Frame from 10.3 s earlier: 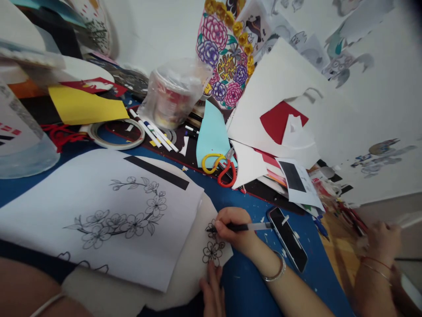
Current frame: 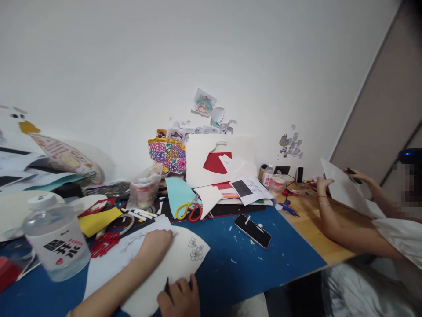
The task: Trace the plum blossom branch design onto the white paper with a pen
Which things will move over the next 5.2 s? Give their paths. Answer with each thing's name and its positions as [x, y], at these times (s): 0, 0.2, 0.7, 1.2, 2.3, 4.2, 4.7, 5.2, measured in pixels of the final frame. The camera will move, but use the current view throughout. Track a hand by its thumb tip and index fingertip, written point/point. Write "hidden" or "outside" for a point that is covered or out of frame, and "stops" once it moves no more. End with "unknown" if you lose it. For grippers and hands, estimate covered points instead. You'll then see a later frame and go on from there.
black pen: hidden [185, 270] [191, 256] [196, 261] [202, 254] hidden [215, 237] [205, 221]
printed plum blossom reference sheet: [129, 250] [124, 258] [129, 261] [128, 259] [135, 255] [145, 250] stops
white fan-shaped paper with drawn flowers: [171, 266] [176, 257] [182, 249] [183, 253] [185, 254] [178, 278] [183, 270] [176, 267]
red paper-cut ornament: [104, 244] [106, 243] [105, 244] [108, 243] [108, 243] [125, 223] [123, 219] [123, 219]
left hand: [171, 244]/[166, 240] [167, 249]/[163, 244] [157, 253]/[165, 251] [154, 258]/[164, 255] [160, 255]/[170, 254] [163, 285]/[167, 270] [179, 275]/[181, 260] [181, 265]/[175, 256]

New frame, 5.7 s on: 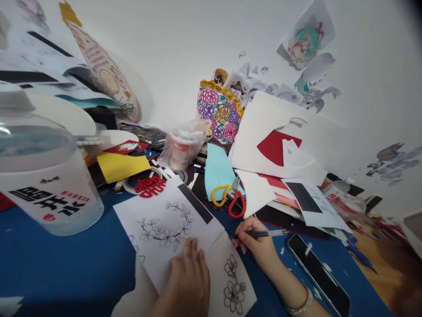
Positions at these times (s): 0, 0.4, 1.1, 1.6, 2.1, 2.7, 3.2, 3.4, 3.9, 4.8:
black pen: [258, 234] [253, 236] [242, 230] [246, 237] [250, 237] [247, 238] stops
printed plum blossom reference sheet: [168, 229] [166, 226] [165, 213] stops
left hand: [207, 275]/[202, 253] [202, 271]/[199, 248] [183, 242]/[188, 228] [187, 250]/[187, 231] stops
right hand: [237, 234]/[240, 235] [235, 236]/[233, 236] [221, 234]/[234, 240] [230, 245]/[228, 247] [230, 237]/[245, 249] [226, 236]/[242, 250] stops

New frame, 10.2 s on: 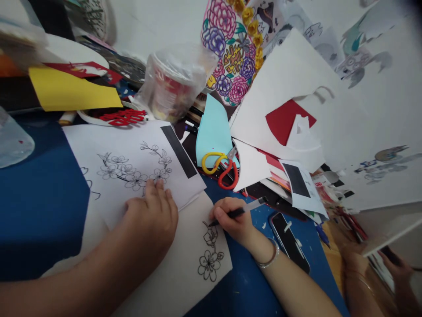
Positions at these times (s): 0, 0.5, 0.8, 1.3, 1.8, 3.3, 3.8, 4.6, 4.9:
black pen: [236, 212] [236, 213] [236, 212] [238, 210] [239, 207] [240, 220] stops
right hand: [213, 210]/[228, 223] [213, 210]/[229, 223] [214, 211]/[229, 224] [215, 208]/[222, 223] [220, 204]/[217, 204] [212, 213]/[227, 229] [214, 211]/[228, 229] [218, 209]/[234, 226] [216, 210]/[232, 227]

